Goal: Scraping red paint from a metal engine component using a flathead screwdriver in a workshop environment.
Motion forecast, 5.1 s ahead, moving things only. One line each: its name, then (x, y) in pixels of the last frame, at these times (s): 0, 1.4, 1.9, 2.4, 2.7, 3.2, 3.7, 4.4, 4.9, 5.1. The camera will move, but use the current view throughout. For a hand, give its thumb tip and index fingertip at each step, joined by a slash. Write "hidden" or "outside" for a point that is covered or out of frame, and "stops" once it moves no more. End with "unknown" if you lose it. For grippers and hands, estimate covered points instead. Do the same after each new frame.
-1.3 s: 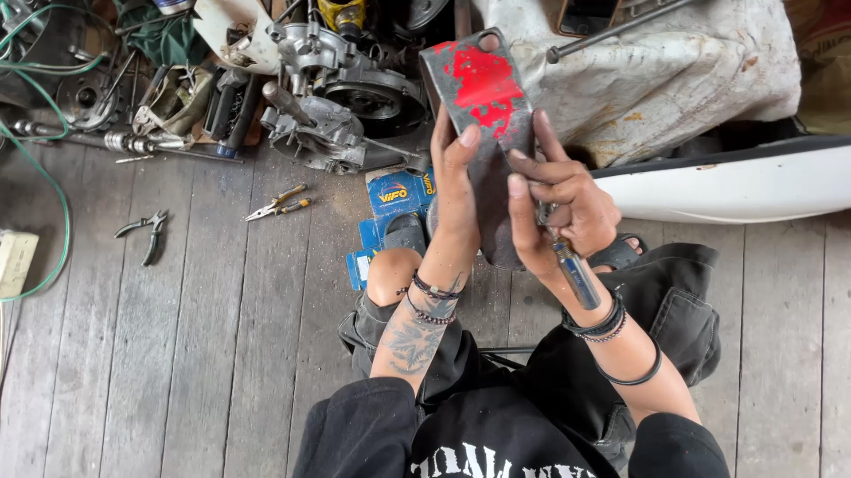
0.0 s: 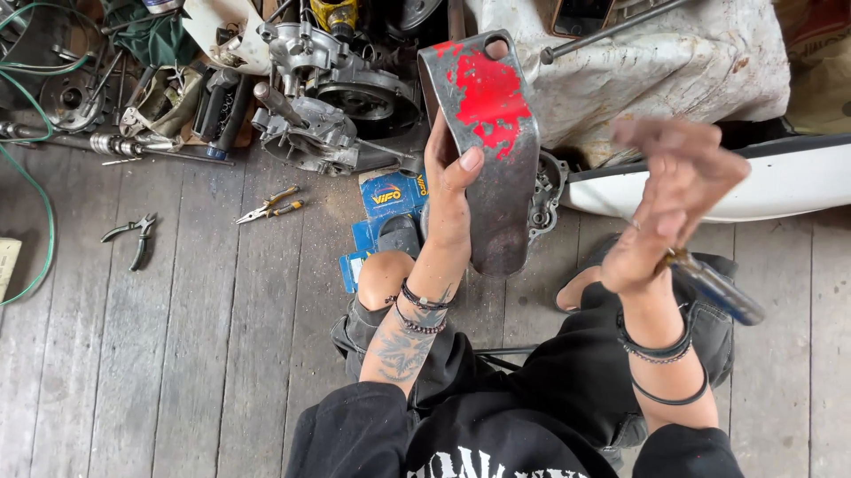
metal part with chipped red paint: (493, 153) (511, 155) (507, 155) (500, 150) (498, 145) (499, 151) stops
flathead screwdriver: (685, 266) (561, 268) (580, 260) (571, 247) (559, 240) (579, 241) (564, 233) (565, 233) stops
left hand: (480, 153)/(477, 92) (513, 149)/(494, 87) (503, 143)/(469, 87) (496, 139)/(458, 90) (495, 135)/(455, 90) (493, 135)/(460, 92) (500, 125)/(457, 82) (489, 122)/(455, 85) (497, 124)/(452, 87) (485, 128)/(449, 95)
right hand: (671, 208)/(679, 152) (523, 203)/(538, 223) (532, 197)/(547, 213) (527, 179)/(538, 199) (523, 170)/(531, 191) (527, 174)/(540, 196) (530, 167)/(537, 187) (512, 172)/(524, 190) (531, 156)/(541, 177) (516, 165)/(531, 186)

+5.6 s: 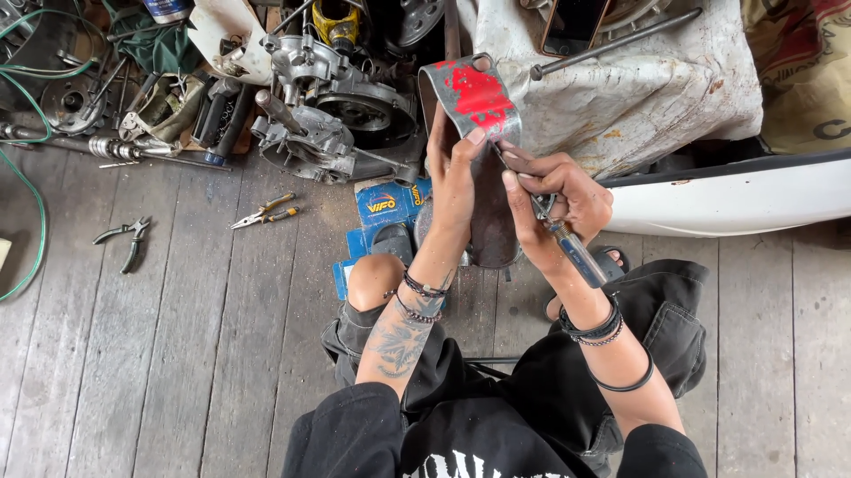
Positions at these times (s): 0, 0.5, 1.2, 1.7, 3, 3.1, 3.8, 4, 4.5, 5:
metal part with chipped red paint: (484, 157) (481, 156) (486, 155) (482, 155) (473, 164) (477, 170) (556, 231) (567, 233) (633, 199) (662, 185)
flathead screwdriver: (557, 228) (551, 226) (555, 224) (548, 237) (707, 200) (746, 174) (604, 260) (605, 262) (675, 253) (713, 235)
left hand: (482, 130)/(445, 99) (478, 131)/(440, 97) (483, 130)/(443, 95) (472, 136)/(446, 99) (449, 125)/(466, 101) (452, 125)/(467, 100) (552, 177)/(571, 166) (579, 201)/(545, 164) (356, 328)/(339, 319) (333, 257)/(311, 238)
right hand: (505, 166)/(519, 189) (514, 164)/(523, 183) (515, 164)/(523, 181) (501, 177)/(519, 208) (682, 155)/(669, 166) (775, 162)/(697, 179) (589, 265)/(553, 218) (576, 259)/(568, 241) (647, 241)/(622, 213) (678, 236)/(692, 193)

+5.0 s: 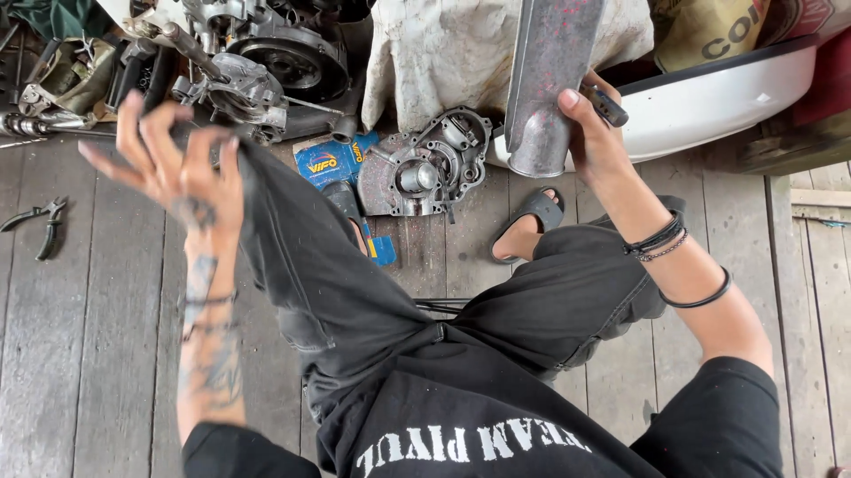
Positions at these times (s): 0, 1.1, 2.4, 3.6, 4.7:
metal part with chipped red paint: (553, 60) (456, 47) (477, 63) (549, 49) (558, 99)
flathead screwdriver: (601, 102) (508, 89) (529, 120) (588, 99) (614, 159)
left hand: (237, 139)/(220, 140) outside/(443, 5) (434, 13)/(463, 20) (558, 133)/(577, 1) (592, 175)/(637, 111)
right hand: (567, 98)/(584, 73) (463, 90)/(468, 60) (491, 119)/(514, 75) (556, 86)/(553, 52) (570, 177)/(589, 83)

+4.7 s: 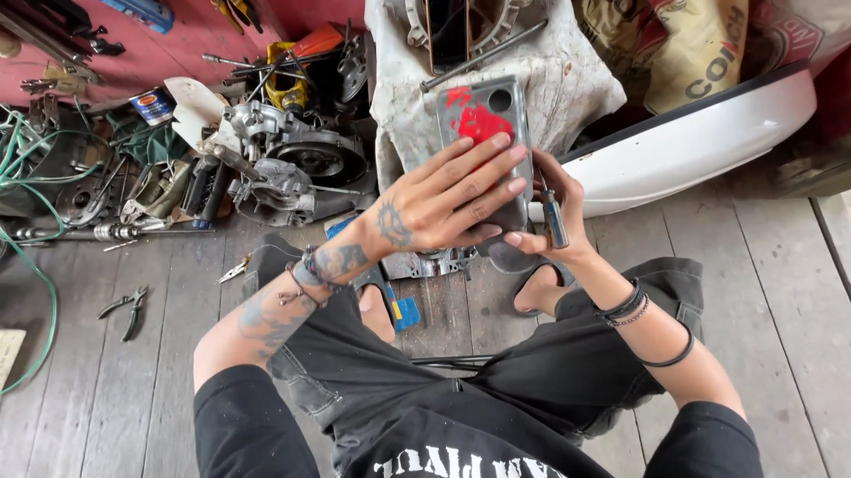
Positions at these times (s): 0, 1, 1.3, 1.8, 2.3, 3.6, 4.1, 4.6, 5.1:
metal part with chipped red paint: (492, 170) (558, 135) (564, 134) (537, 112) (531, 102) (562, 85) (599, 94) (606, 97) (593, 97)
flathead screwdriver: (551, 212) (600, 194) (603, 181) (577, 174) (574, 168) (598, 159) (644, 166) (647, 167) (624, 168)
left hand: (507, 232)/(521, 179) (535, 261)/(555, 162) (544, 261)/(570, 180) (495, 254)/(522, 200) (493, 233)/(514, 177) (536, 225)/(558, 205) (527, 213)/(534, 209) (527, 207)/(546, 201) (538, 223)/(553, 215)
right hand: (510, 233)/(521, 152) (560, 200)/(564, 126) (582, 171)/(566, 143) (541, 170)/(535, 137) (537, 154)/(553, 125) (568, 149)/(583, 117) (623, 146)/(595, 110) (623, 144)/(581, 116) (592, 152)/(594, 127)

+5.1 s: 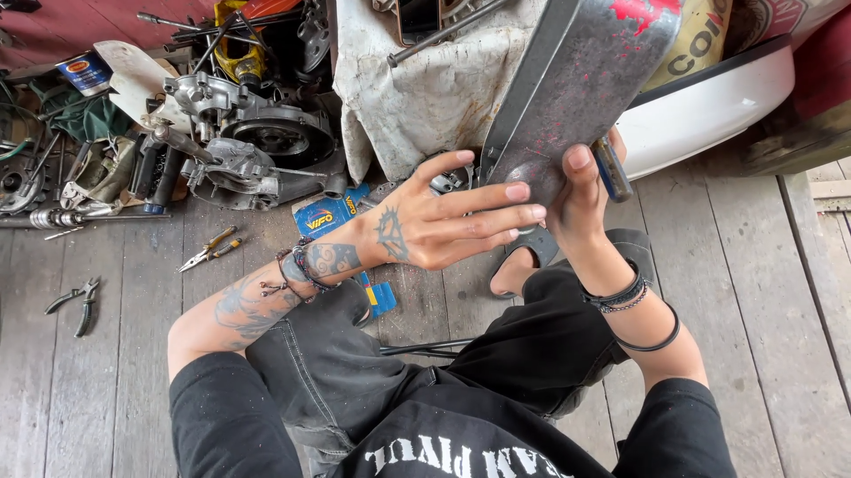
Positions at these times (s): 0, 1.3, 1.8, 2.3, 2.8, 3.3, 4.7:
metal part with chipped red paint: (578, 86) (507, 120) (531, 116) (513, 123) (493, 134) (492, 141) (490, 144)
flathead screwdriver: (609, 167) (550, 201) (571, 197) (563, 194) (548, 202) (549, 208) (546, 213)
left hand: (516, 232)/(533, 222) (483, 217)/(516, 145) (474, 261)/(496, 193) (466, 270)/(497, 188) (449, 288)/(490, 190) (468, 293)/(472, 203) (467, 293)/(471, 197)
right hand: (576, 150)/(577, 118) (503, 205)/(508, 152) (542, 199)/(558, 150) (533, 194)/(533, 157) (515, 207)/(524, 153) (514, 216)/(527, 161) (512, 221)/(527, 160)

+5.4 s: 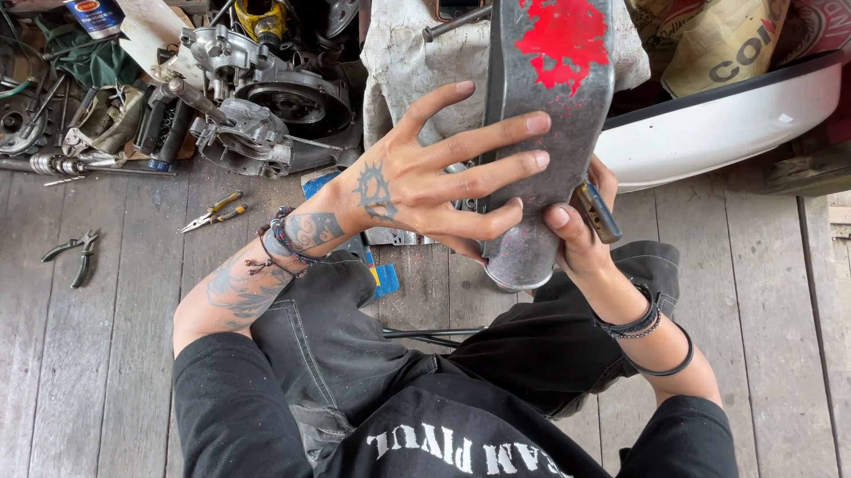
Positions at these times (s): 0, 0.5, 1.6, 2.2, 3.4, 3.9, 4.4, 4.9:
metal part with chipped red paint: (548, 130) (552, 131) (546, 129) (549, 129) (534, 145) (510, 154) stops
flathead screwdriver: (596, 210) (598, 210) (595, 209) (596, 209) (585, 227) (571, 230) stops
left hand: (504, 282)/(517, 207) (515, 231)/(520, 213) (511, 241)/(508, 215) (513, 215)/(515, 219) (488, 246)/(539, 170) (475, 312)/(514, 192) (466, 307)/(508, 187) (459, 304)/(502, 188)
right hand: (559, 215)/(580, 158) (564, 213)/(580, 159) (561, 211)/(577, 158) (559, 211)/(580, 154) (540, 240)/(546, 158) (523, 242)/(521, 178) (520, 242)/(515, 178) (520, 242)/(514, 174)

